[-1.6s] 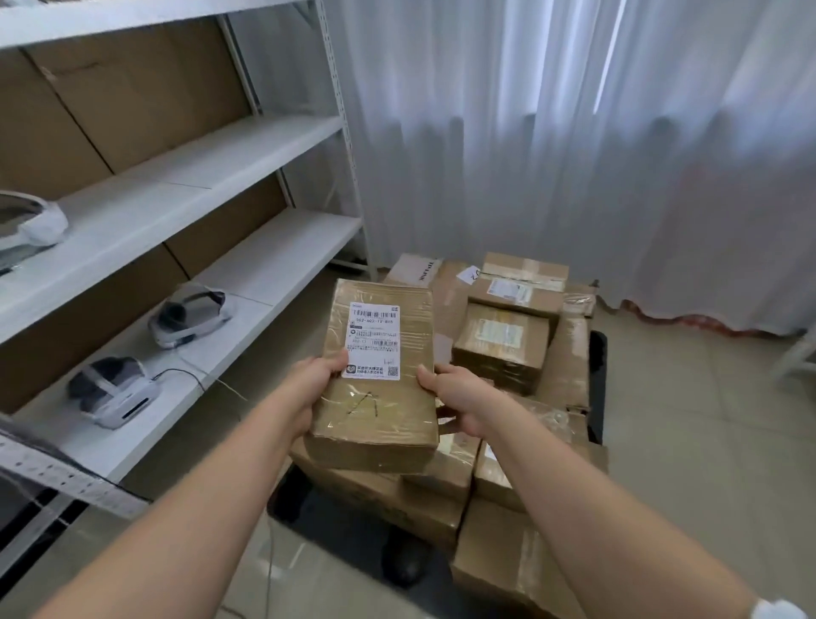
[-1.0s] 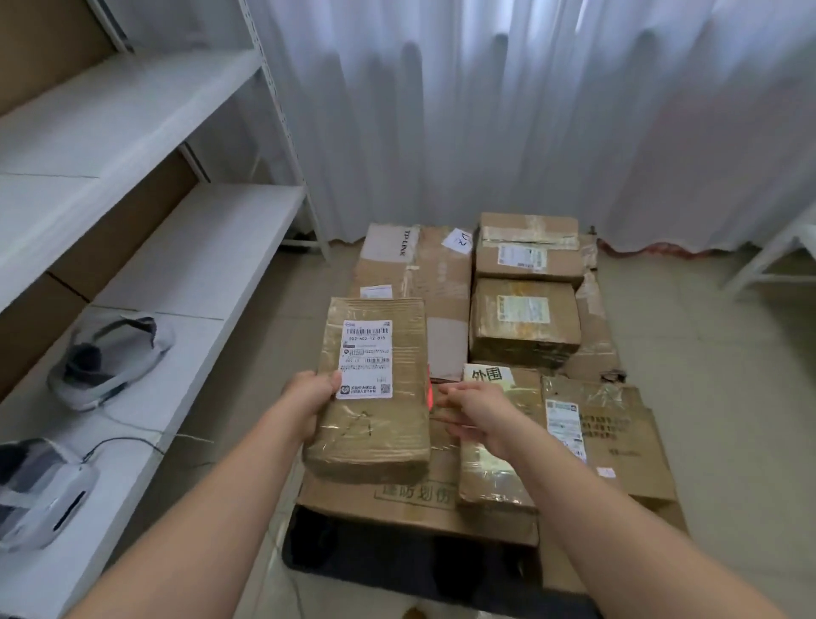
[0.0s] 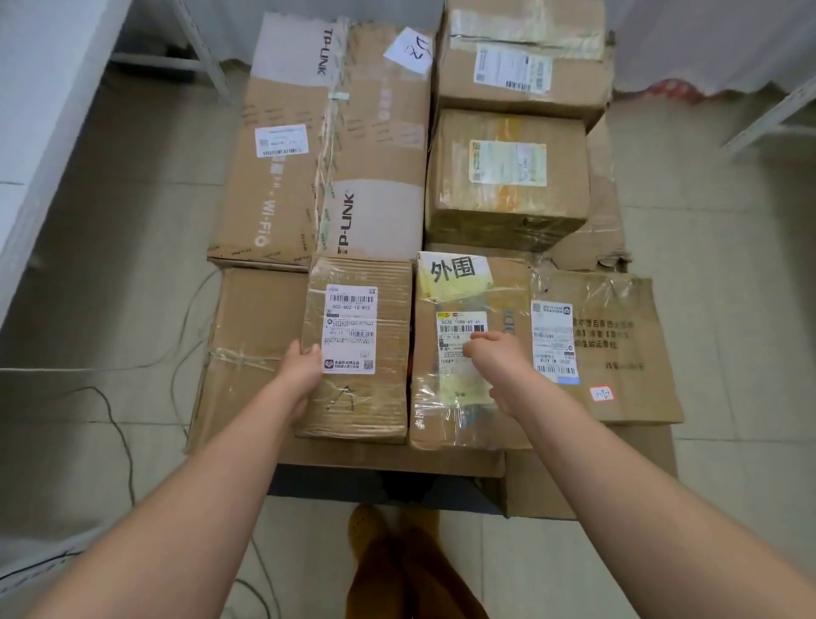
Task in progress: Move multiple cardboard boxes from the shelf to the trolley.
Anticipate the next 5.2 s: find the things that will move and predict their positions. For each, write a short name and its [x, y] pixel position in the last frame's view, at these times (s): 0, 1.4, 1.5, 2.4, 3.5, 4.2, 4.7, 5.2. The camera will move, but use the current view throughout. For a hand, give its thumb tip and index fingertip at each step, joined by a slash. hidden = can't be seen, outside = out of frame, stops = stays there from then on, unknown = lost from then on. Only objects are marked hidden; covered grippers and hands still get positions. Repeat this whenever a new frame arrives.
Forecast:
brown taped box with white label: [356, 348] [357, 380] stops
left hand: [316, 346]/[305, 342] [381, 295]/[384, 289] [410, 292]/[415, 285] unknown
right hand: [468, 352]/[469, 335] [555, 289]/[532, 284] [640, 297]/[599, 280] unknown

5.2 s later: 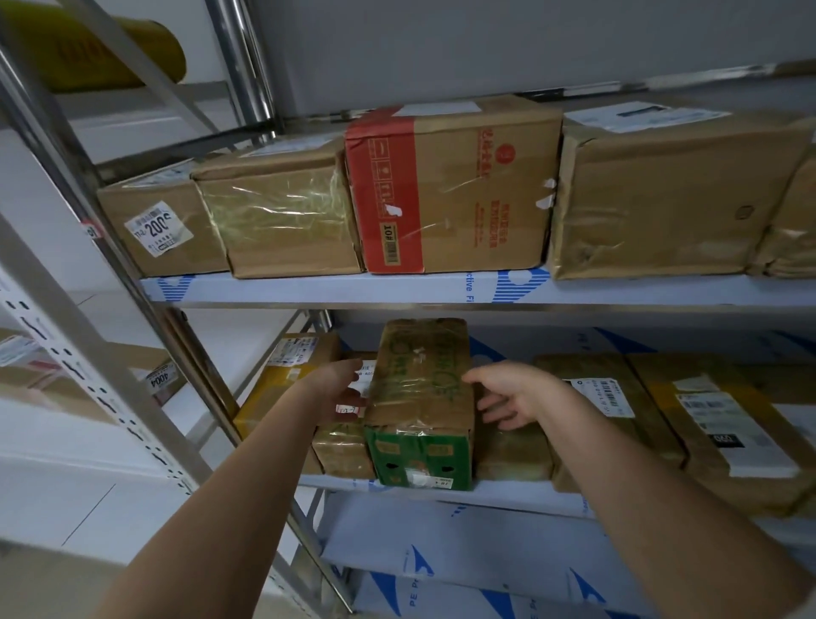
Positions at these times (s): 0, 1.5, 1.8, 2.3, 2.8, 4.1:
green and brown cardboard box: [422, 402] [456, 443] [461, 474] outside outside hidden
left hand: [363, 364]/[364, 379] [413, 384]/[437, 414] [408, 425]/[436, 459] outside unknown
right hand: [458, 381]/[473, 380] [509, 365]/[506, 397] [508, 403]/[509, 436] [350, 601]/[405, 565] unknown

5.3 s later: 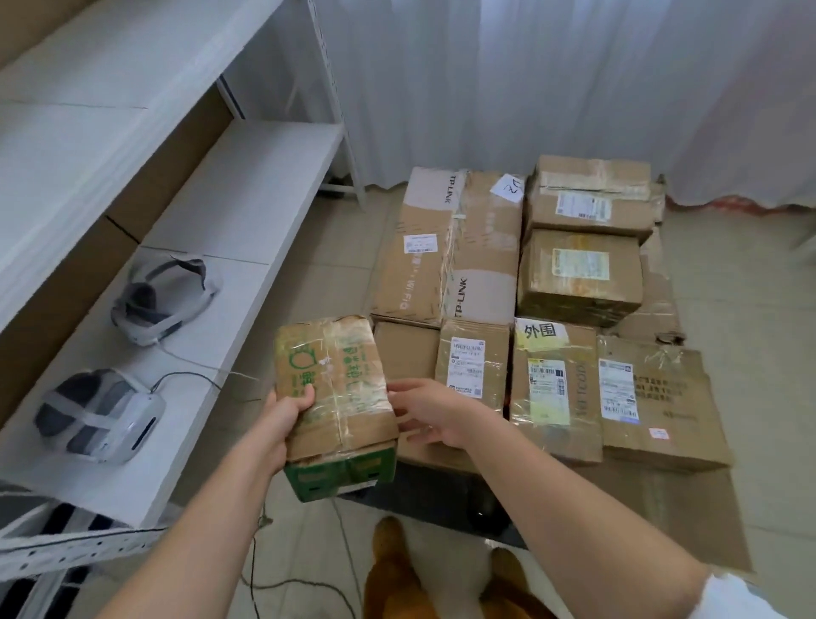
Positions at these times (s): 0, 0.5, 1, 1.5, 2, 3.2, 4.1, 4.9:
green and brown cardboard box: [335, 405] [367, 353] [382, 358] [402, 352] [397, 353] hidden hidden hidden
left hand: [320, 391]/[305, 385] [355, 348]/[343, 339] [371, 363]/[352, 351] [380, 357]/[373, 334] [370, 350]/[350, 335] outside unknown
right hand: [387, 398]/[384, 389] [399, 379]/[406, 362] [413, 378]/[415, 378] [434, 381]/[435, 377] [450, 361]/[444, 359] unknown

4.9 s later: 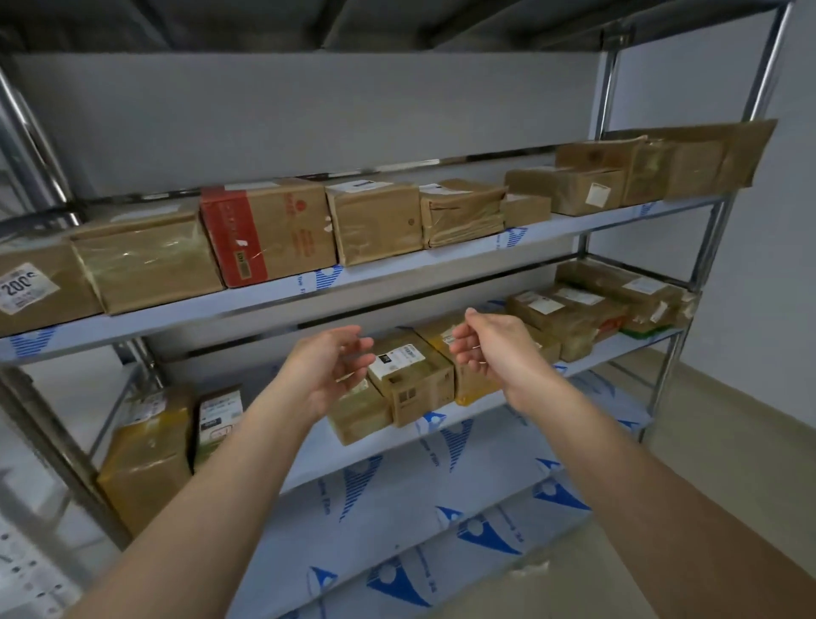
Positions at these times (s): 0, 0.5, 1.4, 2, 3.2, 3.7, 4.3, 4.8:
cardboard box with orange tape, 060 label: [459, 360] [459, 360] [468, 350] [469, 348] [464, 317] [421, 348] outside hidden
left hand: [355, 339]/[363, 331] [383, 322]/[386, 320] [446, 341]/[449, 342] [452, 343]/[451, 343] [445, 305]/[436, 306] [422, 321]/[380, 369] outside unknown
right hand: [468, 311]/[452, 335] [451, 292]/[444, 304] [482, 328]/[481, 334] [479, 328]/[483, 341] [468, 285]/[462, 301] [430, 309]/[427, 332] outside unknown

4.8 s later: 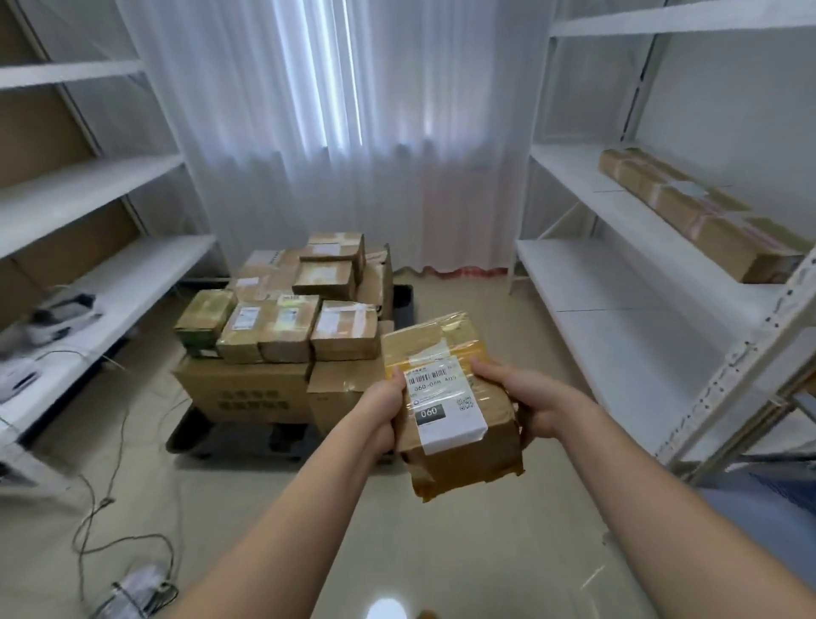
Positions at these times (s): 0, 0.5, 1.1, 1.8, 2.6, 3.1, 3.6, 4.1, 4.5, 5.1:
cardboard box with orange tape, 060 label: [449, 403] [319, 344] [293, 311] [338, 341] [335, 361] [335, 356] stops
left hand: [402, 367]/[426, 386] [290, 311]/[302, 318] [264, 280]/[268, 285] [314, 326]/[315, 334] [312, 353]/[312, 357] [310, 350]/[312, 352] [308, 347]/[309, 353] [310, 299]/[313, 303] [342, 245]/[345, 247] [476, 179]/[484, 178]
right hand: [463, 359]/[469, 368] [322, 288]/[355, 294] [318, 283]/[320, 293] [361, 329]/[365, 336] [355, 357]/[363, 360] [355, 353]/[358, 358] [351, 348]/[356, 351] [353, 301]/[354, 306] [370, 253]/[369, 256] [503, 189]/[497, 192]

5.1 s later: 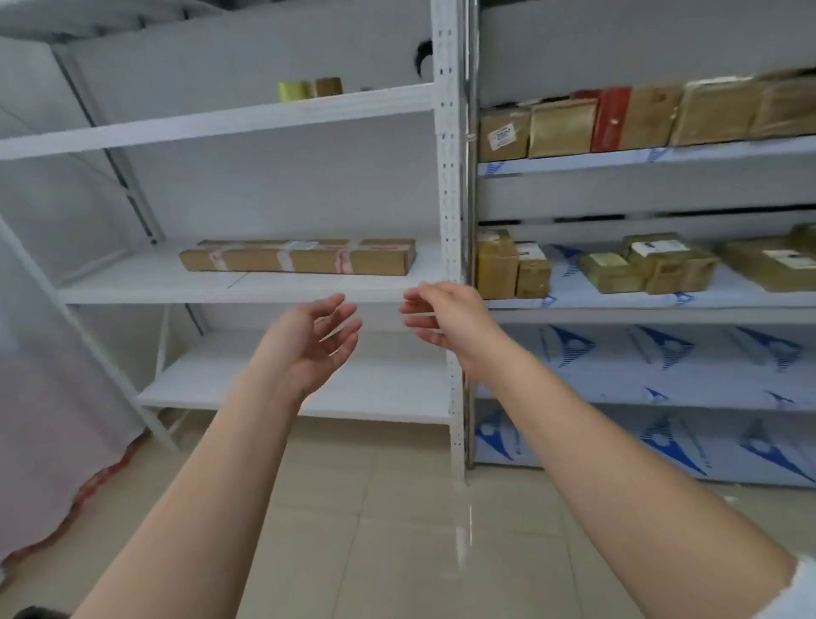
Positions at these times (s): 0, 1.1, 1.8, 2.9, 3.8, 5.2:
small cardboard box with 010 label: [671, 263] [671, 263] [671, 263] [669, 250] [393, 298] hidden
left hand: [339, 308]/[349, 300] [590, 204]/[600, 198] [671, 237]/[678, 233] [664, 227]/[662, 232] [384, 287]/[396, 300] unknown
right hand: [418, 288]/[402, 298] [662, 194]/[651, 197] [711, 231]/[712, 239] [695, 217]/[704, 225] [422, 267]/[410, 258] unknown

